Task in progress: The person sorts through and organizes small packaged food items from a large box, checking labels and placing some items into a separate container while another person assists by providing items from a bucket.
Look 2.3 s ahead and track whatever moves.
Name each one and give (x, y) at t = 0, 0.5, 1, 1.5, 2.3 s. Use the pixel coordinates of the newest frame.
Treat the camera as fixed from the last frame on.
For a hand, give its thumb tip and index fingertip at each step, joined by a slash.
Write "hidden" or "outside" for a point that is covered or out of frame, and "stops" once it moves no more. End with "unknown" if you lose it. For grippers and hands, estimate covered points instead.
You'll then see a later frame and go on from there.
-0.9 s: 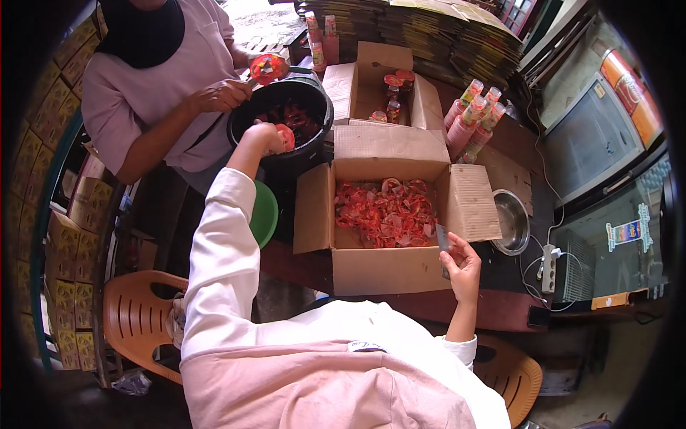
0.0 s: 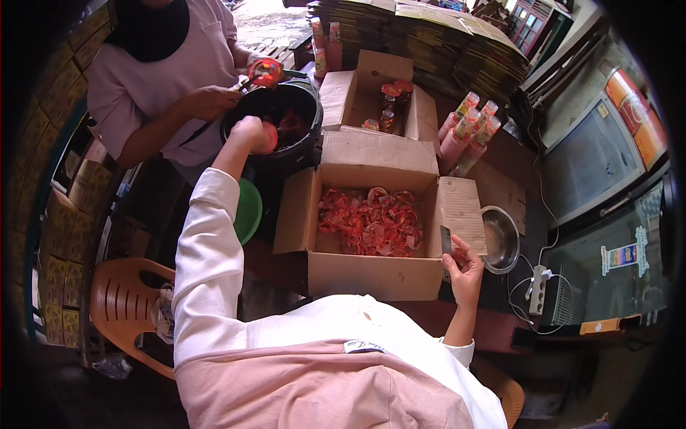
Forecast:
plastic cup with red-orange foil lid: (266, 136) (260, 127) (263, 133) (268, 123) (398, 191)
small flat metal knife: (446, 246) (447, 244) (443, 243) (442, 242) (437, 195)
left hand: (265, 141)/(255, 132) (256, 144)/(249, 134) (261, 147)/(252, 135) (270, 137)/(258, 116) (399, 218)/(396, 181)
right hand: (444, 257)/(452, 237) (445, 254)/(453, 234) (441, 253)/(449, 233) (439, 253)/(447, 233) (433, 204)/(442, 192)

